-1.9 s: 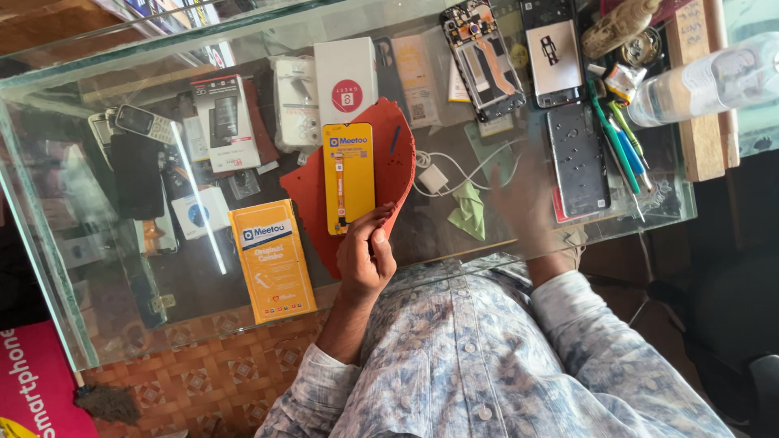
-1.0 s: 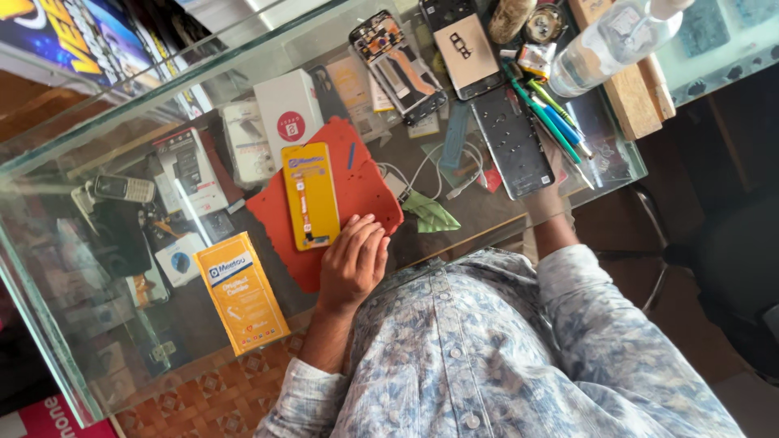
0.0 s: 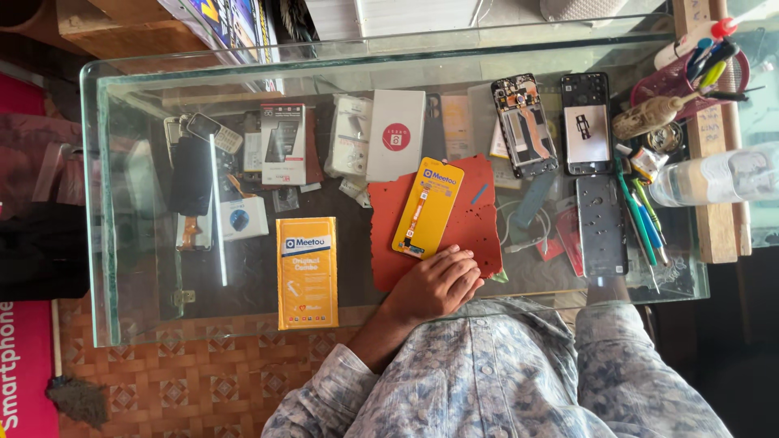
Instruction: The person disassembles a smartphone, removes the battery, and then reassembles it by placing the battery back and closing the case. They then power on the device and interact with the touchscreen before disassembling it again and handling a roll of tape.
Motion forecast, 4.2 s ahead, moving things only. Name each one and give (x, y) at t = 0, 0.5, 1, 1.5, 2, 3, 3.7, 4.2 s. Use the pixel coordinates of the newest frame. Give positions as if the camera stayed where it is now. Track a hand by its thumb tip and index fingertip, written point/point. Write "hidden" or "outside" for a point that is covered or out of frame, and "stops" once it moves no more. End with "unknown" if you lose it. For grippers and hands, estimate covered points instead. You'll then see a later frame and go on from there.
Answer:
red rubber work mat: (435, 221) (437, 216) (438, 214) (438, 206) (442, 206) (432, 208) (432, 208) (420, 198)
yellow Meetou replacement phone screen: (427, 207) (427, 207) (427, 207) (427, 207) (427, 207) (427, 207) (427, 207) (422, 183)
black phone back cover with screws: (601, 225) (601, 225) (601, 225) (601, 225) (601, 225) (537, 217) (608, 220) (646, 216)
left hand: (481, 283)/(475, 270) (478, 267)/(471, 255) (481, 266)/(476, 256) (478, 254)/(477, 246) (493, 255)/(492, 250) (534, 277)/(532, 260) (536, 280)/(535, 250) (433, 238)/(429, 240)
right hand: (583, 204)/(602, 186) (592, 198)/(613, 179) (567, 228)/(584, 209) (561, 221)/(576, 203) (572, 230)/(603, 205) (658, 220)/(675, 205) (562, 265)/(577, 229) (593, 256)/(591, 244)

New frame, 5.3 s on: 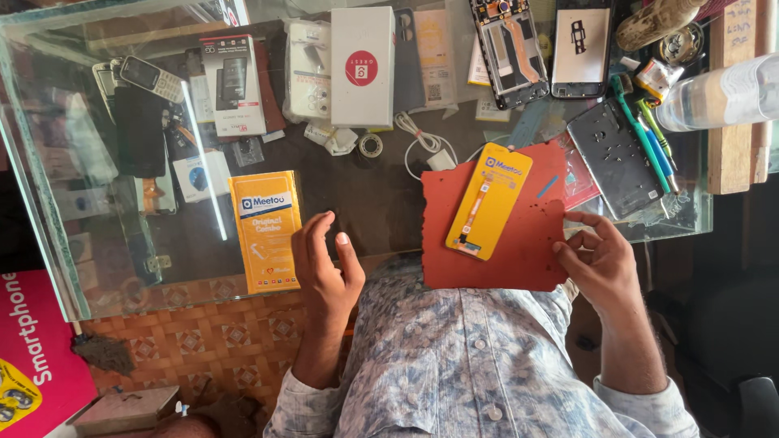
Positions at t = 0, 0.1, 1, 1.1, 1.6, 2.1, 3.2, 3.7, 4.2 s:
red rubber work mat: (493, 219) (493, 216) (413, 194) (404, 193) (390, 173) (348, 190) stops
yellow Meetou replacement phone screen: (488, 201) (488, 199) (407, 177) (399, 176) (383, 153) (343, 177) stops
white tape roll: (370, 145) (370, 145) hidden hidden hidden (436, 259) (451, 220) (442, 212) (438, 207)
left hand: (341, 232)/(331, 215) (348, 230)/(341, 214) (382, 193)/(374, 178) (379, 207)/(370, 195) (381, 301)/(369, 297) (426, 278)/(428, 261) (433, 232)/(437, 208) (451, 241)/(428, 225) (451, 232)/(428, 225)
right hand: (556, 245)/(562, 216) (558, 244)/(565, 214) (480, 215)/(484, 187) (473, 214)/(477, 186) (453, 194)/(464, 170) (448, 251)/(428, 231) (469, 232)/(457, 222) (460, 223)/(461, 209) (461, 220)/(459, 206)

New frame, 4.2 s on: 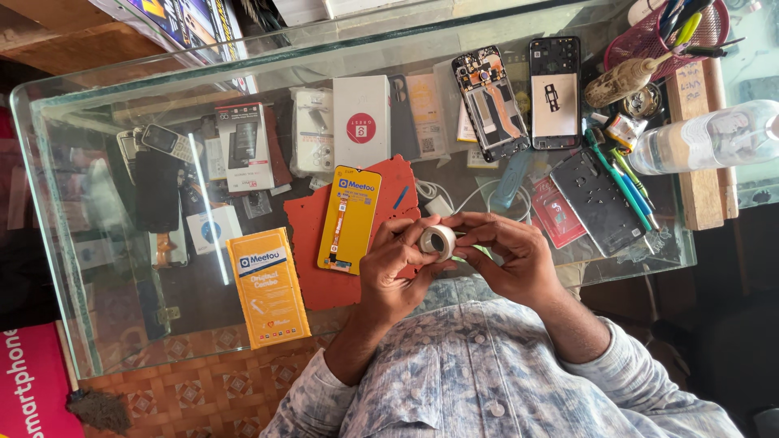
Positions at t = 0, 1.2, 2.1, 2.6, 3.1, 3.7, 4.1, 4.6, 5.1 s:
white tape roll: (437, 242) (453, 255) (470, 248) (469, 255) (470, 260) (488, 243) stops
left hand: (451, 266)/(430, 259) (465, 279)/(443, 269) (474, 258)/(469, 245) (480, 264)/(471, 252) (481, 265)/(474, 256) (480, 254)/(488, 232) (478, 249)/(485, 228) (486, 252)/(486, 236) (484, 245)/(491, 232)
right hand: (460, 253)/(457, 240) (473, 258)/(477, 248) (566, 225)/(576, 228) (510, 248)/(513, 240) (524, 239)/(512, 251) (533, 224)/(554, 237) (554, 221)/(567, 217) (545, 250)/(545, 220) (516, 262)/(521, 225)

